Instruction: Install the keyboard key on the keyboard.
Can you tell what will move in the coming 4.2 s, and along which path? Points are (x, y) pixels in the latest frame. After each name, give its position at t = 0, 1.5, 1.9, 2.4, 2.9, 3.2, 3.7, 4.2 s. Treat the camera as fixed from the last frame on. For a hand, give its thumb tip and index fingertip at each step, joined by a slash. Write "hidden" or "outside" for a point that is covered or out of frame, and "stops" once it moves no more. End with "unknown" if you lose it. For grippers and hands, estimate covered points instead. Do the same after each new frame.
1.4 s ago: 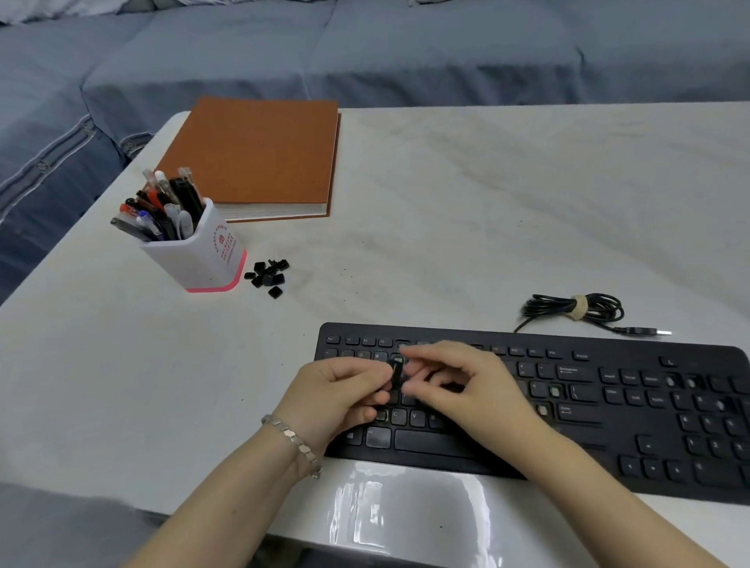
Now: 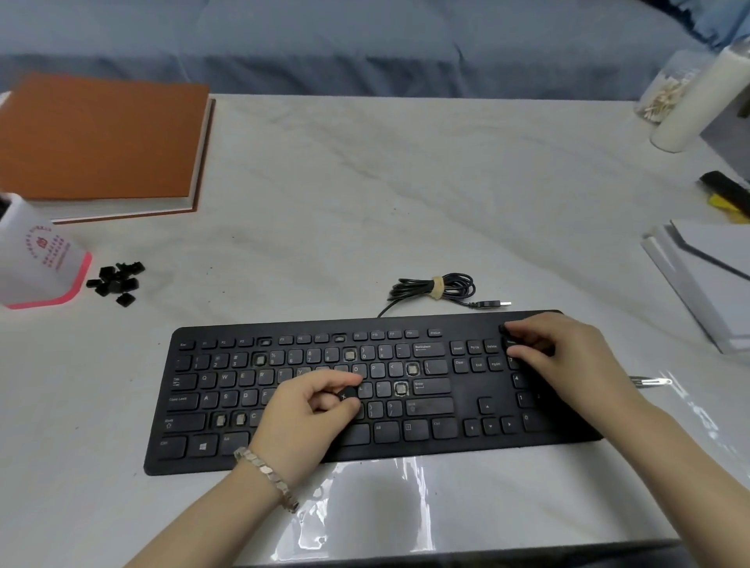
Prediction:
black square keycap: (505, 335) (477, 347) (508, 345) stops
black square keycap: (348, 394) (357, 374) (297, 385) (277, 388) (228, 418) (227, 418) (228, 418) (234, 418)
left hand: (359, 397)/(369, 378) (354, 385)/(364, 359) (299, 388)/(298, 375) (176, 376)/(173, 358) (187, 409)/(169, 370) (193, 414)/(167, 372) (244, 413)/(181, 362) (250, 409)/(179, 353)
right hand: (508, 351)/(499, 327) (476, 350)/(470, 338) (305, 392)/(288, 365) (284, 396)/(281, 379) (236, 428)/(237, 409) (232, 431)/(234, 414) (240, 414)/(240, 387) (300, 323)/(308, 323)

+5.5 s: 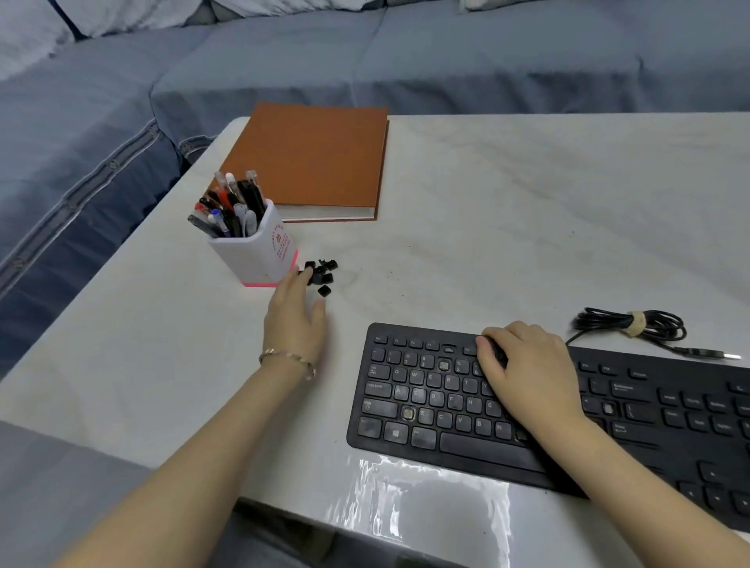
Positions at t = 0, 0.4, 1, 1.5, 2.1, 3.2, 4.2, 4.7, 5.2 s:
black square keycap: hidden hidden (322, 341) (382, 330) (580, 382) outside stops
black square keycap: (325, 290) (328, 299) (348, 344) stops
black square keycap: hidden (335, 291) (344, 328) stops
left hand: (318, 293)/(309, 264) (334, 301)/(336, 285) (333, 339)/(337, 336) (384, 344)/(384, 328) (549, 398)/(589, 365) (584, 404)/(548, 359) (576, 404)/(544, 364) (551, 393)/(557, 346) (342, 346)/(339, 311)
right hand: (484, 341)/(488, 343) (485, 344)/(487, 346) (483, 343)/(486, 344) (484, 341)/(481, 330) (541, 388)/(558, 378) outside/(743, 391) outside (719, 414)/(710, 398) (490, 345)/(490, 314)

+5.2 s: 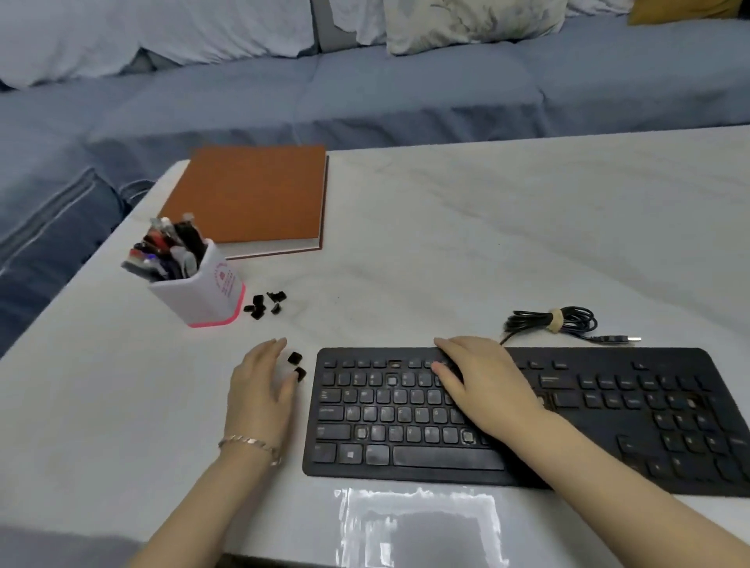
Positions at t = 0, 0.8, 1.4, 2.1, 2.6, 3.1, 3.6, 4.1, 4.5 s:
black square keycap: (300, 374) (287, 384) (376, 363) (385, 387) (451, 371) (501, 376) (487, 377) (475, 379) (474, 380)
black square keycap: (294, 358) (286, 380) hidden hidden (382, 401) (391, 404) stops
left hand: (291, 376)/(286, 342) (294, 382)/(298, 381) (373, 374)/(378, 349) (392, 402)/(379, 386) (394, 411)/(396, 388) (407, 410)/(405, 395) (407, 413)/(406, 397) (401, 415)/(400, 395) (399, 419)/(395, 397)
right hand: (430, 357)/(429, 328) (440, 370)/(441, 350) (440, 370)/(440, 349) (413, 380)/(407, 371) (443, 380)/(434, 359) (501, 373)/(493, 366) (482, 386)/(475, 368) (469, 376)/(461, 364) (498, 409)/(489, 379)

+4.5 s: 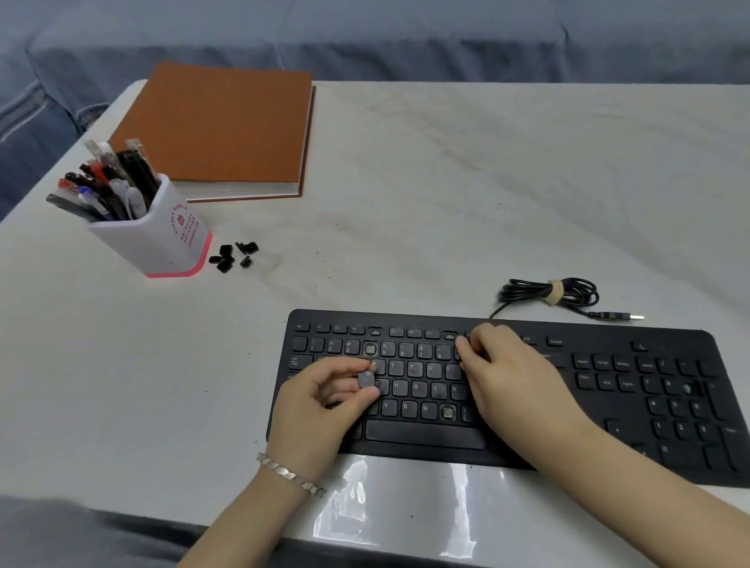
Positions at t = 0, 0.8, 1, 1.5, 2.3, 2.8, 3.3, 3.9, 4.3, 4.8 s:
black square keycap: (366, 378) (432, 372) (521, 384) (670, 424) (722, 390) (707, 389) (705, 389) (719, 393) (725, 396) hidden
left hand: (377, 390)/(374, 368) (432, 382)/(443, 358) (503, 396)/(513, 376) (588, 423)/(634, 423) (567, 400)/(545, 353) (567, 399)/(545, 353) (567, 399)/(546, 352) (566, 399)/(545, 354) (487, 387)/(500, 335) (252, 280)/(237, 244)
right hand: (484, 383)/(478, 352) (461, 369)/(459, 354) (504, 388)/(508, 371) (632, 423)/(645, 408) (698, 400)/(691, 378) (700, 402)/(687, 381) (699, 395)/(688, 374) (706, 407)/(686, 384) (544, 329)/(534, 319) (412, 322)/(410, 307)

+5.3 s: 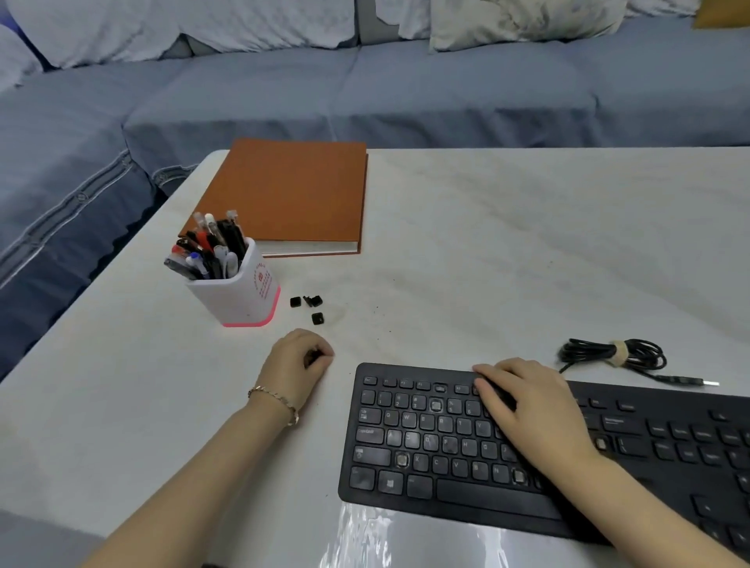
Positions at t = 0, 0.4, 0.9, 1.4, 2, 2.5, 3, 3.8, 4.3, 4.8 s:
small black function keycap: hidden (329, 367) (374, 364) (454, 396) (443, 385) (438, 386) (437, 386) hidden hidden hidden
small black function keycap: hidden (316, 372) (367, 388) (445, 411) (402, 406) (373, 402) (386, 409) (529, 403) (512, 393) (513, 392)
black square keycap: (312, 355) (314, 363) (318, 373) (321, 384) stops
left hand: (327, 357)/(332, 357) (327, 369)/(336, 362) (375, 375)/(382, 367) (438, 404)/(450, 391) (370, 409)/(365, 386) (377, 414)/(374, 392) (388, 419)/(392, 404) (488, 399)/(503, 390) (480, 367)/(477, 359) (526, 382)/(491, 378)
right hand: (480, 388)/(477, 376) (481, 389)/(478, 375) (455, 379)/(443, 354) (447, 410)/(447, 403) (439, 388)/(438, 382) (438, 379)/(433, 377) (439, 410)/(444, 403) (531, 405)/(527, 399) (518, 392)/(518, 390) (514, 386)/(511, 383)

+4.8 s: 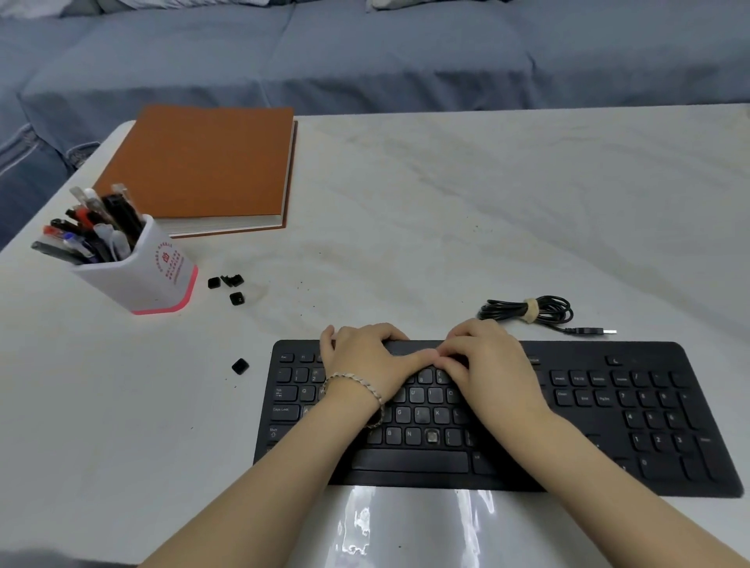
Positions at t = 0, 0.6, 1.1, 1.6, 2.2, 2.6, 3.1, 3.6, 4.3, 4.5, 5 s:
black square keycap: (240, 367) (240, 367) (240, 367) (240, 367) (240, 367) (218, 371) (306, 381) (318, 383) (293, 391) (309, 408) (432, 436)
left hand: (442, 345)/(412, 344) (434, 346)/(410, 352) (436, 345)/(407, 351) (363, 340)/(376, 322) (250, 369)/(251, 354) (236, 365)/(242, 367) (296, 384)/(312, 375) (321, 404)/(322, 373) (304, 396)/(303, 377) (316, 413)/(322, 397) (444, 446)/(441, 423)
right hand: (432, 350)/(431, 348) (470, 343)/(461, 339) (470, 344)/(463, 341) (465, 344)/(457, 337) (419, 356)/(413, 340) (421, 357)/(414, 338) (420, 353)/(415, 340) (420, 354)/(414, 340) (421, 356)/(415, 339) (422, 354)/(413, 336) (465, 352)/(457, 337)

